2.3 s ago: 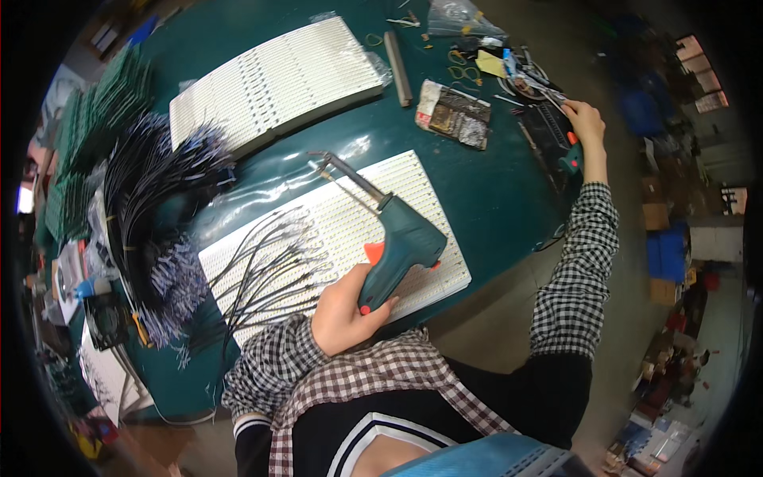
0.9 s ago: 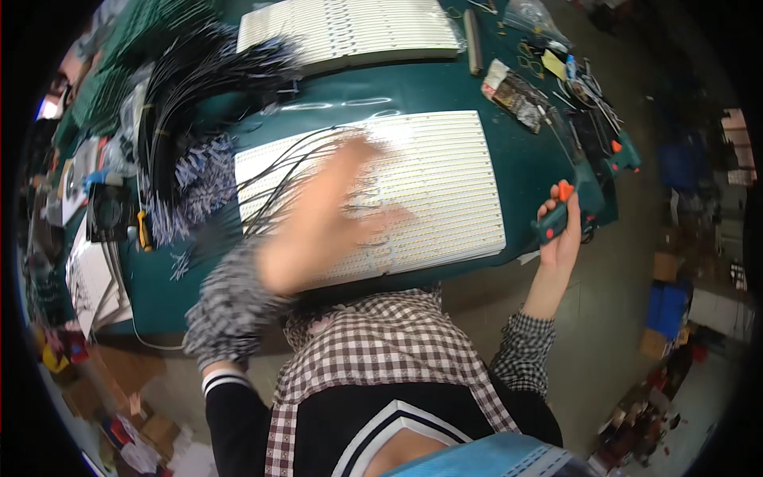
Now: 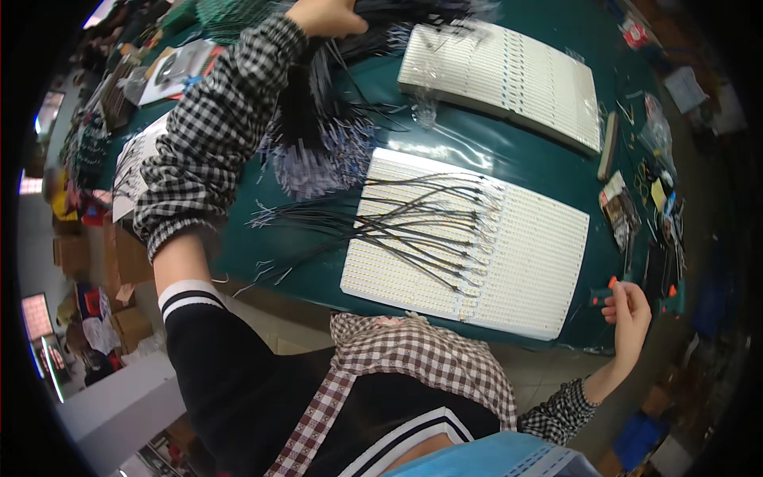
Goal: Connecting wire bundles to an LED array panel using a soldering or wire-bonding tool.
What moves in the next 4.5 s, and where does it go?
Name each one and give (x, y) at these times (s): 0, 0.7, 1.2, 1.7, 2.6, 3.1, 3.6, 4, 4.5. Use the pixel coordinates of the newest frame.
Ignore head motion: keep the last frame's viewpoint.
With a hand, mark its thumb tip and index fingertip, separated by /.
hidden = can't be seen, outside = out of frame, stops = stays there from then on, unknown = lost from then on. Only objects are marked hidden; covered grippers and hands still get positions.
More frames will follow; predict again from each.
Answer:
green soldering gun with orange trigger: (616, 286) (623, 287) (623, 287) (623, 287) (649, 304) (651, 270) (639, 287) (635, 299) (633, 299)
green soldering gun with orange trigger: (674, 301) (674, 301) (674, 301) (674, 301) (674, 301) (691, 289) (666, 300) (648, 285) (647, 280)
bundle of black wires: (340, 33) (456, 38) outside (461, 24) (495, 79) stops
left hand: (358, 20)/(351, 13) (508, 28)/(490, 28) outside (486, 45)/(493, 31) (575, 277)/(584, 244) (585, 301)/(590, 270) (565, 321)/(571, 285) (558, 331)/(568, 295) (556, 336)/(566, 301)
right hand: (618, 283)/(612, 288) (474, 89)/(471, 83) (496, 258)/(501, 239) (640, 184)/(647, 179) (616, 292)/(608, 305) (682, 285)/(689, 294) (654, 293)/(669, 307) (633, 280)/(652, 292) (633, 275)/(653, 288)

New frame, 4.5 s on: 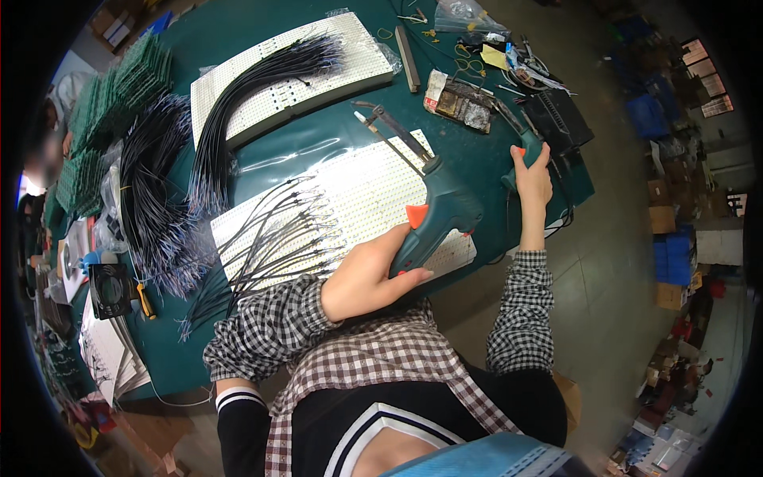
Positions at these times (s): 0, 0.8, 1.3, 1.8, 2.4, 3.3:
green soldering gun with orange trigger: (447, 203) (438, 200) (433, 226) (509, 225) (708, 288) (513, 215)
left hand: (424, 277)/(418, 235) (432, 277)/(420, 228) (443, 290)/(436, 239) (327, 284)/(322, 257) (272, 272)/(268, 255) (220, 222)/(213, 205)
right hand: (513, 151)/(547, 148) (464, 311)/(449, 297) (452, 225)/(437, 201) (499, 236)/(485, 223) (716, 300)/(714, 277) (564, 215)/(543, 205)

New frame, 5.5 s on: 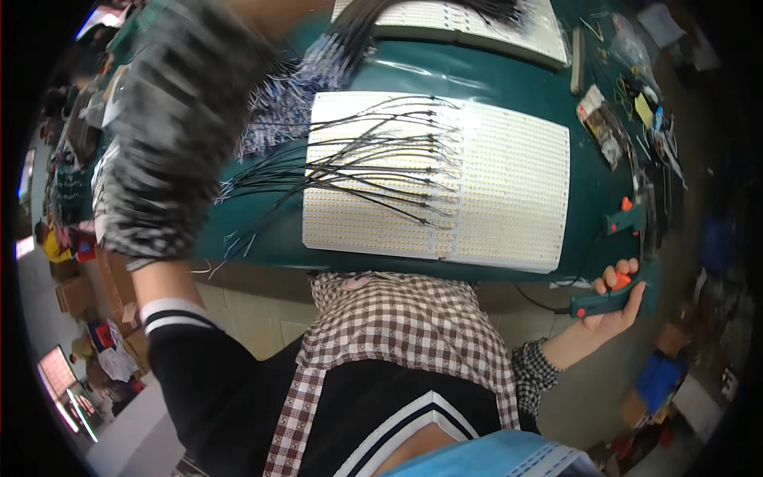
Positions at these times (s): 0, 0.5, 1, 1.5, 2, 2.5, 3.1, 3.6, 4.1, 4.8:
green soldering gun with orange trigger: (644, 286) (636, 279) (612, 293) (599, 305) (567, 298) (545, 309) (526, 312) (523, 311) stops
single black wire: hidden (378, 145) (370, 154) (360, 166) (351, 197) stops
single black wire: hidden (381, 127) (402, 125) (424, 124) stops
left hand: outside (475, 163)/(475, 158) (476, 202)/(476, 194) (463, 202)/(470, 191) (433, 221)/(430, 217) (434, 218)/(432, 216) stops
right hand: (641, 286)/(633, 267) (640, 281)/(627, 267) (614, 288)/(607, 273) (593, 305)/(586, 287) (558, 304)/(547, 282) (525, 313)/(528, 286) (504, 315)/(507, 291) (500, 315)/(503, 294) (497, 315)/(499, 294) (494, 313)/(497, 295)

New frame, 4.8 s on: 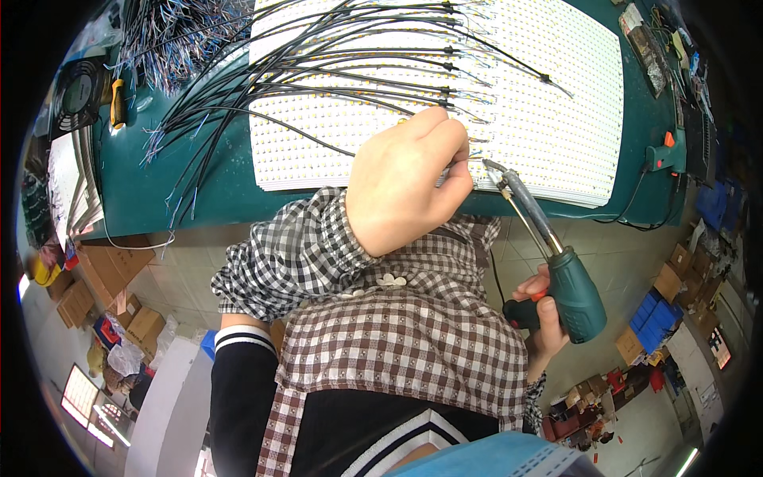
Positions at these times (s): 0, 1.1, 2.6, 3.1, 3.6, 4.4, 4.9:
green soldering gun with orange trigger: (575, 293) (584, 297) (579, 294) (576, 293) (583, 296) (620, 295) (604, 298)
single black wire: (417, 27) (417, 27) (417, 27) (417, 27) (417, 27) (538, 73) (325, 111)
right hand: (542, 302)/(540, 271) (560, 303)/(560, 262) (549, 305)/(542, 273) (546, 301)/(541, 271) (554, 305)/(551, 268) (608, 299)/(605, 261) (583, 302)/(585, 259)

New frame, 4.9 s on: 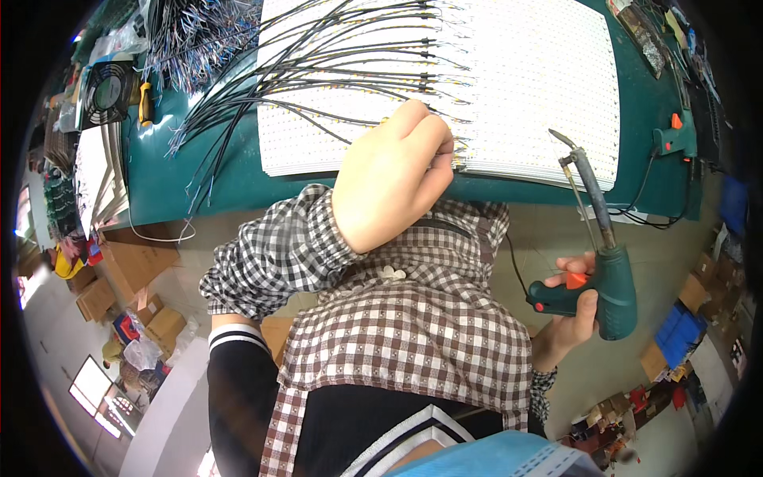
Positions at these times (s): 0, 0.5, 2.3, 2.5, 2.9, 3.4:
green soldering gun with orange trigger: (613, 291) (591, 304) (566, 297) (570, 299) (579, 298) (578, 299)
right hand: (590, 295)/(592, 251) (565, 312)/(567, 269) (532, 305)/(536, 267) (537, 307)/(537, 271) (548, 303)/(551, 260) (550, 308)/(553, 263)

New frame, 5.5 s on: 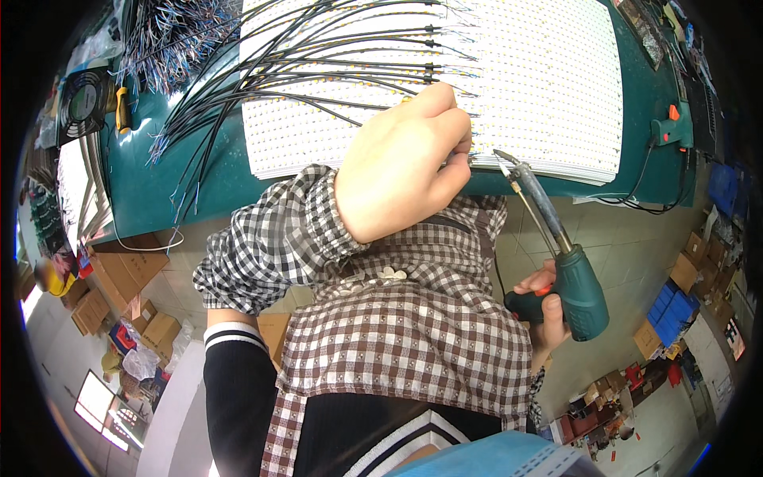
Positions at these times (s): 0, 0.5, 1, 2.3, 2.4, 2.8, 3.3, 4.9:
green soldering gun with orange trigger: (578, 291) (576, 292) (654, 226) (673, 211) (663, 198) (679, 194) (694, 242) (658, 174)
white LED panel with attached wires: (447, 74) (447, 74) (447, 74) (427, 116) (417, 106) (385, 81) hidden (409, 74)
right hand: (549, 301)/(548, 259) (548, 300)/(547, 259) (652, 237)/(628, 193) (666, 199)/(638, 170) (661, 187)/(631, 158) (681, 207)/(657, 164) (696, 256)/(691, 216) (654, 181)/(627, 148)

